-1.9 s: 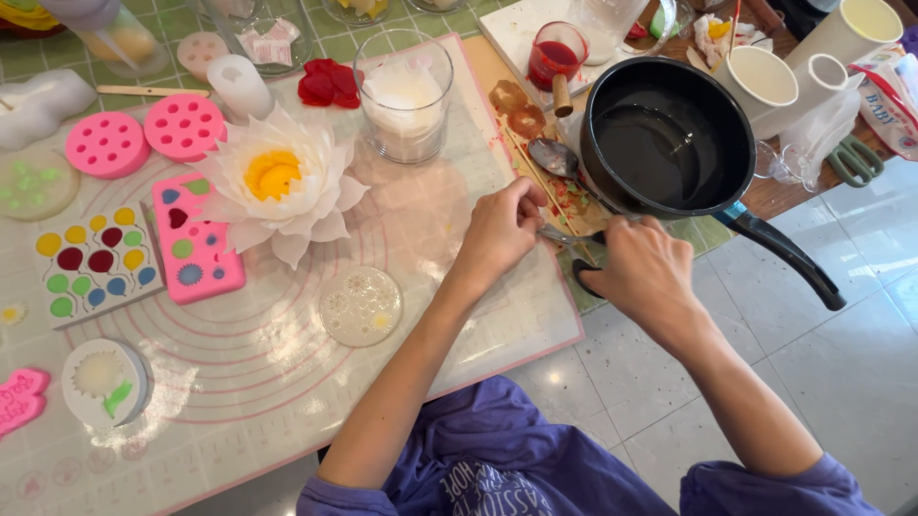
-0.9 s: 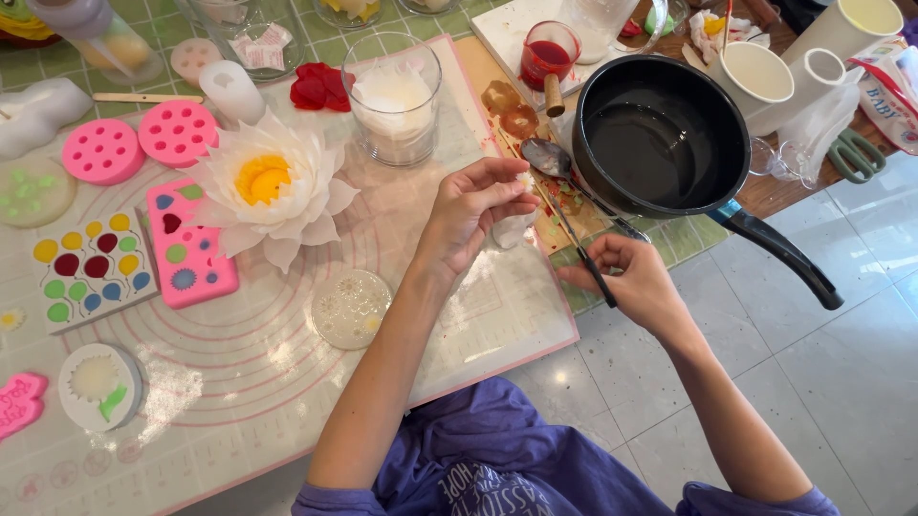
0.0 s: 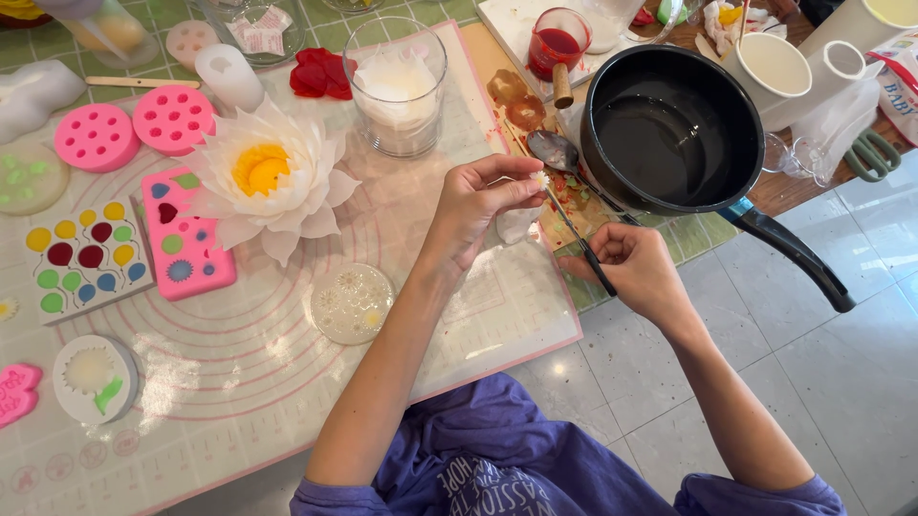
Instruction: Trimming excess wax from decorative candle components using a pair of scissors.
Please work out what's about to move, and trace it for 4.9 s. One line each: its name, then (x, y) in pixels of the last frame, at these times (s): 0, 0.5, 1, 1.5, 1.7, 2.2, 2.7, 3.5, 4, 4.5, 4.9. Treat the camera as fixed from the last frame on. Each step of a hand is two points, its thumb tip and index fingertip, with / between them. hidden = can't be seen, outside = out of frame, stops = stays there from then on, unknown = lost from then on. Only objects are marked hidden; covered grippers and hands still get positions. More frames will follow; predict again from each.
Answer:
black-handled scissors: (585, 248) (579, 240) (583, 250) (568, 252) (563, 254) (588, 261) (572, 261) (585, 249) stops
left hand: (531, 186)/(538, 168) (521, 177)/(528, 163) (519, 197)/(519, 183) (517, 196)/(519, 180) (516, 195)/(519, 181) (516, 194)/(519, 179) (516, 188)/(519, 174) (521, 173)/(526, 159) (527, 180)/(529, 171) stops
right hand: (565, 262)/(596, 269) (575, 259)/(610, 260) (597, 278)/(626, 244) (582, 280)/(606, 234) (579, 283)/(604, 243) (604, 286)/(630, 250) (584, 234)/(570, 299) (569, 268)/(573, 270) (558, 267)/(576, 269) (555, 264)/(588, 272) (558, 261)/(592, 273)

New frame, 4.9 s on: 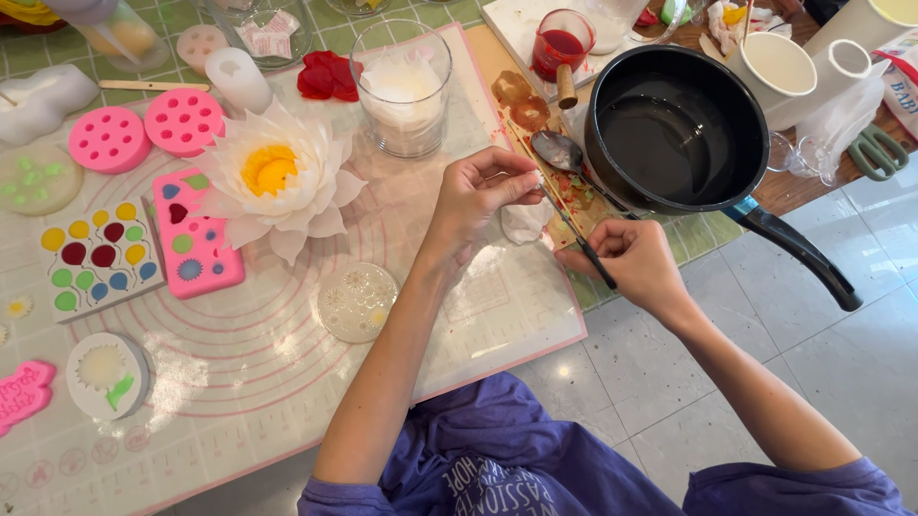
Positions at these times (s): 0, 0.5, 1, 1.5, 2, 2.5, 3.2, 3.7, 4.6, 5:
black-handled scissors: (582, 244) (586, 252) (579, 245) (588, 253) (602, 243) (574, 244) (573, 237) (574, 239) (614, 257) (602, 255)
left hand: (532, 177)/(533, 170) (525, 185)/(523, 176) (521, 204)/(522, 190) (519, 206)/(520, 191) (516, 178)/(524, 161) (516, 173)/(516, 162) (516, 177)/(516, 165) (514, 174)/(514, 163) (528, 191)/(536, 182) (530, 190)/(534, 171)
right hand: (563, 256)/(597, 267) (588, 252)/(596, 287) (593, 205)/(574, 281) (605, 218)/(581, 291) (587, 264)/(597, 264) (552, 260)/(578, 261) (555, 253)/(584, 261) (576, 270)/(609, 252) (604, 285)/(642, 275) (581, 271)/(618, 273)

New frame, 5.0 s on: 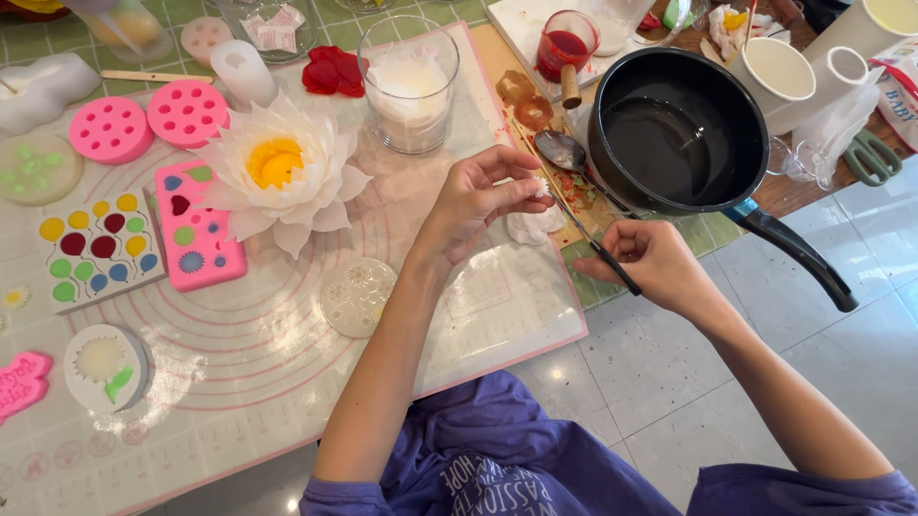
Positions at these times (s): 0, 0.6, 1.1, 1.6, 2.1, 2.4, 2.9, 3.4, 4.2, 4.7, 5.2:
black-handled scissors: (601, 251) (598, 247) (601, 252) (574, 250) (648, 211) (651, 189) (675, 192) (642, 186) (636, 206) (596, 198) (534, 213)
small white wax daisy: (541, 186) (540, 188) (536, 184) (550, 196) (563, 208) (602, 222) (631, 217) (609, 223) (589, 232) (216, 386) outside
left hand: (530, 184)/(535, 167) (529, 185)/(533, 171) (525, 182)/(527, 169) (535, 213)/(540, 195) (558, 212)/(556, 189) (589, 222)/(587, 202) (612, 231)/(626, 187) (588, 226)/(598, 203) (577, 234)/(573, 208) (272, 335)/(253, 311) (31, 459)/outside
right hand: (580, 267)/(617, 269) (577, 263)/(624, 269) (578, 266)/(621, 270) (588, 274)/(615, 244) (602, 248)/(614, 233) (602, 222)/(610, 214) (623, 208)/(626, 207) (602, 217)/(604, 211) (599, 225)/(621, 217) (567, 210)/(592, 206) (505, 239)/(526, 232)

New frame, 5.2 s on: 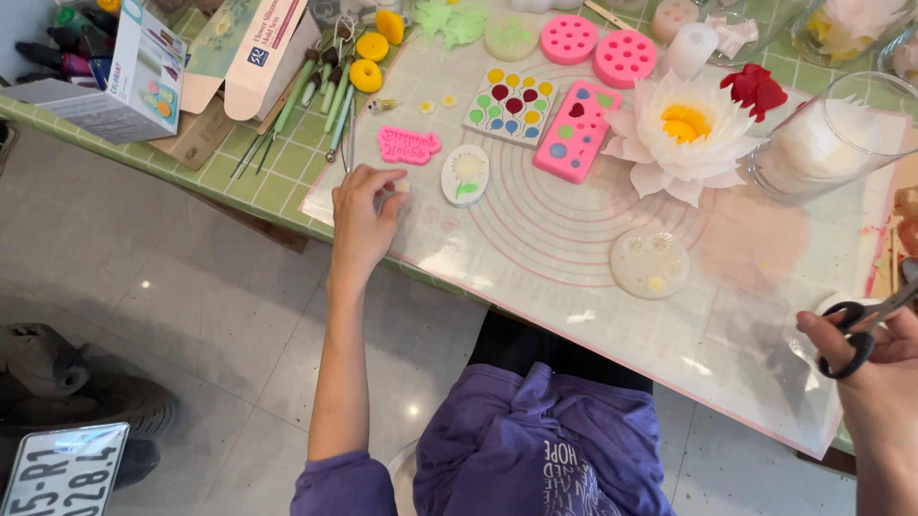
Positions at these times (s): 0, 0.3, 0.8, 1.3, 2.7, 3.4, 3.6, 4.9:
black-handled scissors: (868, 321) (806, 318) (775, 306) (715, 287) (707, 288) (667, 284) (668, 283) (874, 393)
small white wax daisy: (402, 186) (415, 161) (435, 123) stops
small white wax daisy: (656, 284) (656, 284) (656, 284) hidden hidden hidden hidden outside
round translucent silicone mold: (648, 261) (648, 261) (648, 261) (653, 272) (642, 261) (620, 259) (622, 257) (658, 271)
left hand: (405, 199)/(405, 175) (437, 129)/(440, 107) (633, 311)/(653, 241) (650, 303)/(664, 250) (648, 296)/(634, 273) (603, 279)/(606, 267) (608, 277)/(607, 265) outside
right hand: (807, 320)/(838, 331) (750, 319)/(770, 321) (723, 314)/(740, 304) (678, 294)/(691, 305) (652, 295)/(673, 289) (617, 287)/(642, 279) (619, 287)/(644, 279) (831, 393)/(861, 410)

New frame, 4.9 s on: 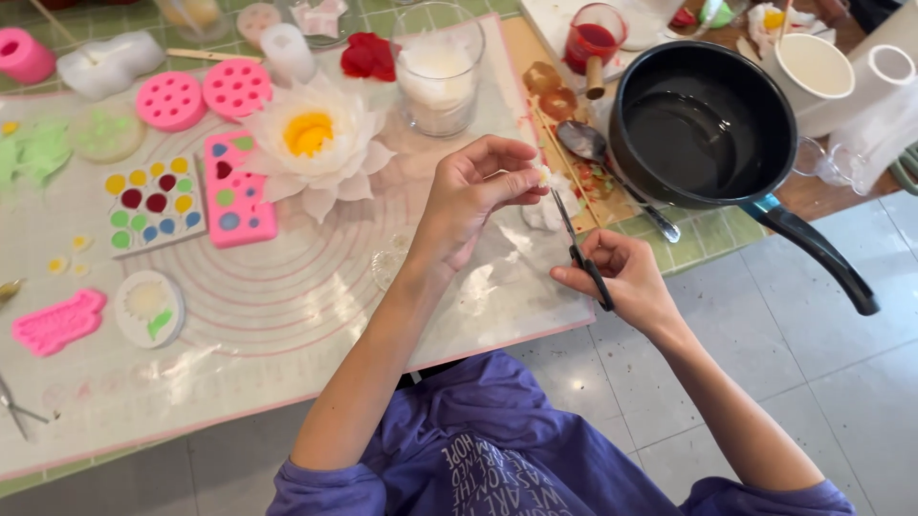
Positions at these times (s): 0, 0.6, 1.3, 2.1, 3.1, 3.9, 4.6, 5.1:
black-handled scissors: (579, 255) (589, 248) (590, 249) (599, 251) (597, 248) (598, 252) (602, 252) (592, 252)
small white wax daisy: (542, 175) (565, 174) (557, 177) (547, 184) (548, 179) (546, 179) (547, 182) (528, 180)
left hand: (530, 175)/(530, 158) (547, 179)/(544, 163) (541, 184)/(539, 169) (539, 183)/(541, 164) (541, 185)/(541, 168) (542, 191)/(541, 174) (541, 192)/(543, 170) (527, 189)/(533, 168)
right hand: (558, 274)/(581, 272) (567, 263)/(604, 269) (573, 262)/(602, 273) (579, 271)/(617, 274) (578, 260)/(619, 270) (579, 266)/(621, 273) (582, 265)/(625, 272) (611, 271)/(632, 268)

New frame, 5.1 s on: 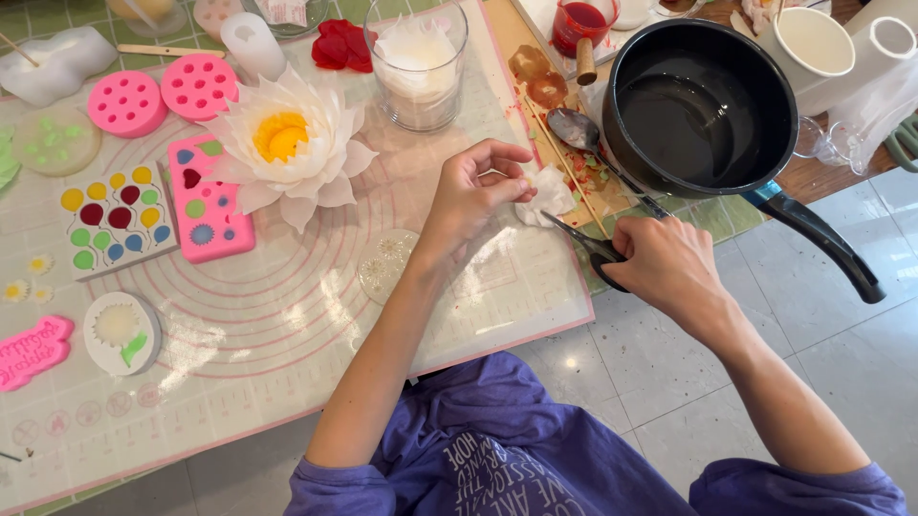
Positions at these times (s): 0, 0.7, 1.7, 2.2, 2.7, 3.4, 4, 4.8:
black-handled scissors: (591, 247) (594, 237) (529, 250) (507, 238) (491, 249) (492, 229) (503, 226) (505, 229)
small white wax daisy: (528, 178) (532, 168) (160, 227) (11, 251) outside stops
round translucent silicone mold: (389, 264) (389, 264) (389, 264) (389, 264) (392, 275) (278, 260) outside outside
left hand: (523, 184)/(529, 161) (522, 176)/(527, 149) (75, 224)/(36, 193) outside (398, 313)/(374, 257) (335, 284)/(248, 213) outside outside
right hand: (610, 266)/(633, 263) (606, 270)/(637, 219) (510, 276)/(529, 254) (490, 267)/(497, 260) (474, 279)/(483, 266) (478, 259)/(481, 247) (487, 257)/(493, 246) (489, 260)/(494, 250)

